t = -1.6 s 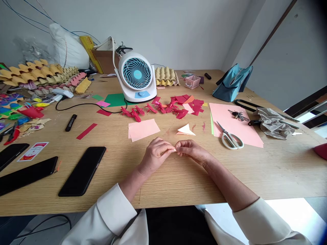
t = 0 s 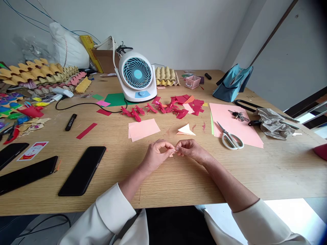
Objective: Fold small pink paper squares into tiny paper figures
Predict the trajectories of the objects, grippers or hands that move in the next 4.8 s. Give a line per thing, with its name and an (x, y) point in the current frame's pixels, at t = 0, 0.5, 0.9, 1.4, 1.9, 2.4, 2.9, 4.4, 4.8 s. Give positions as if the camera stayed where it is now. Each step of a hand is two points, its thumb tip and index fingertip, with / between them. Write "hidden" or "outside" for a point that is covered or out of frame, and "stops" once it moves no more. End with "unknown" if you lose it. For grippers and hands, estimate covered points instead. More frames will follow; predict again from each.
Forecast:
left hand: (175, 149)/(174, 152) (174, 148)/(174, 149) (174, 147)/(173, 150) (173, 147)/(173, 149) (174, 147)/(174, 149) (173, 147)/(172, 150) (170, 146)/(169, 149) (170, 142)/(172, 144) (170, 142)/(172, 143)
right hand: (174, 150)/(176, 153) (173, 148)/(176, 151) (173, 147)/(175, 151) (173, 148)/(176, 151) (173, 149)/(176, 151) (174, 146)/(177, 151) (176, 143)/(177, 145) (173, 144)/(175, 144) (168, 149)/(171, 150)

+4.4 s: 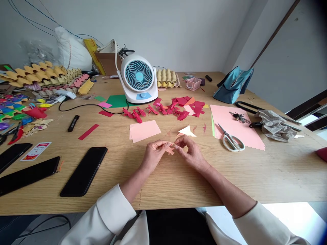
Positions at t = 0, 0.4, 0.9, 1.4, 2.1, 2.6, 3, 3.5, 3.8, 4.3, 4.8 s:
tiny pink paper figure: (171, 149) (170, 151) (171, 153) (175, 155) (171, 151) (171, 151) (171, 152) (173, 153) stops
left hand: (171, 143)/(173, 145) (171, 144)/(173, 145) (167, 140)/(171, 139) (175, 151)/(174, 152) (174, 147)/(172, 149) (174, 145)/(170, 150) (174, 145)/(169, 151) (177, 146)/(174, 150) stops
right hand: (174, 145)/(176, 146) (169, 150)/(172, 152) (173, 152)/(172, 157) (175, 153)/(173, 158) (172, 147)/(174, 149) (173, 147)/(173, 148) (174, 147)/(173, 148) stops

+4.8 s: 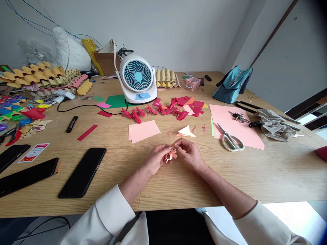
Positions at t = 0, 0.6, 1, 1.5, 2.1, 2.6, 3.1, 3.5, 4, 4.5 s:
right hand: (174, 146)/(173, 148) (174, 144)/(173, 149) (175, 144)/(173, 149) (174, 146)/(172, 148) (173, 147)/(175, 148) (173, 147)/(175, 150) (174, 148)/(176, 153) stops

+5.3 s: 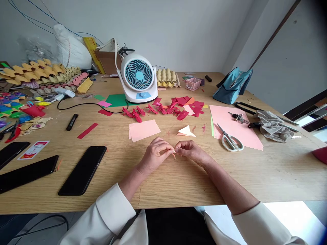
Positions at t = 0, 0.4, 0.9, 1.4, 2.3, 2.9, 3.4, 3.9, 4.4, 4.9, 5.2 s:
tiny pink paper figure: (173, 153) (171, 153) (170, 151) (171, 151) (172, 152) (171, 149) (172, 150) (169, 149) (170, 147) (171, 147) (174, 149)
left hand: (174, 151)/(173, 152) (173, 149)/(173, 152) (172, 146)/(170, 150) (172, 148)/(172, 150) (173, 149)/(171, 152) (170, 147)/(170, 151) (171, 147)/(169, 151) (169, 143)/(168, 147) (167, 140)/(170, 141) (169, 141)/(171, 144) (172, 145)/(170, 145)
right hand: (174, 151)/(177, 154) (173, 150)/(176, 154) (173, 148)/(174, 152) (172, 149)/(175, 154) (173, 149)/(177, 154) (174, 146)/(174, 147) (176, 148)/(175, 151) (174, 146)/(173, 144) (172, 145)/(173, 149) (176, 145)/(171, 144) (177, 143)/(173, 136)

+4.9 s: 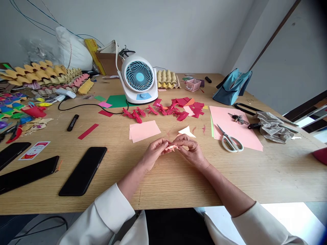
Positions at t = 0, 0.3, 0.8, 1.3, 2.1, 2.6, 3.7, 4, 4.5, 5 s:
tiny pink paper figure: (171, 148) (174, 150) (168, 146) (169, 145) (167, 136) (168, 132) stops
folded pink paper triangle: (185, 131) (185, 131) (185, 131) (185, 131) (184, 133) (184, 132) (186, 127) (181, 126) (176, 125) (180, 125)
stack of pink paper squares: (145, 131) (145, 131) (145, 131) (145, 131) (145, 131) (145, 131) (142, 138) (139, 138) (134, 139) (134, 139)
left hand: (170, 142)/(172, 145) (172, 146)/(170, 145) (161, 144)/(163, 146) (166, 150)/(166, 151) (162, 140)/(164, 139) (160, 135)/(164, 133) (157, 133)/(154, 127) (162, 140)/(160, 132) (162, 139)/(160, 130) (156, 136)/(154, 129)
right hand: (176, 146)/(171, 144) (177, 143)/(173, 137) (182, 142)/(178, 139) (194, 132)/(192, 130) (182, 135)/(184, 126) (185, 134)/(185, 126) (183, 136)/(184, 129) (185, 136)/(185, 130) (186, 135)/(186, 129) (191, 133)/(187, 133)

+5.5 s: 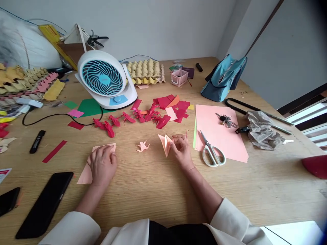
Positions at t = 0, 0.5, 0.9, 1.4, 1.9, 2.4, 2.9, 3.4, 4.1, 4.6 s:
folded pink paper triangle: (166, 144) (161, 153) (148, 167) (152, 164) (154, 166) (152, 161) (152, 160) (150, 162) (147, 168) (146, 167)
left hand: (114, 153)/(115, 147) (133, 155)/(133, 148) (147, 163)/(147, 161) (149, 161)/(150, 162) (150, 164)/(147, 170) (149, 163)/(148, 167) (140, 157)/(143, 157) (141, 159)/(142, 161) (139, 164)/(137, 169) (141, 160)/(140, 165)
right hand: (170, 142)/(170, 144) (162, 150)/(164, 150) (149, 165)/(152, 154) (149, 162)/(156, 163) (154, 157)/(158, 163) (150, 163)/(156, 165) (155, 156)/(163, 165) (153, 159)/(159, 166) (149, 173)/(144, 169) (152, 170)/(151, 166)

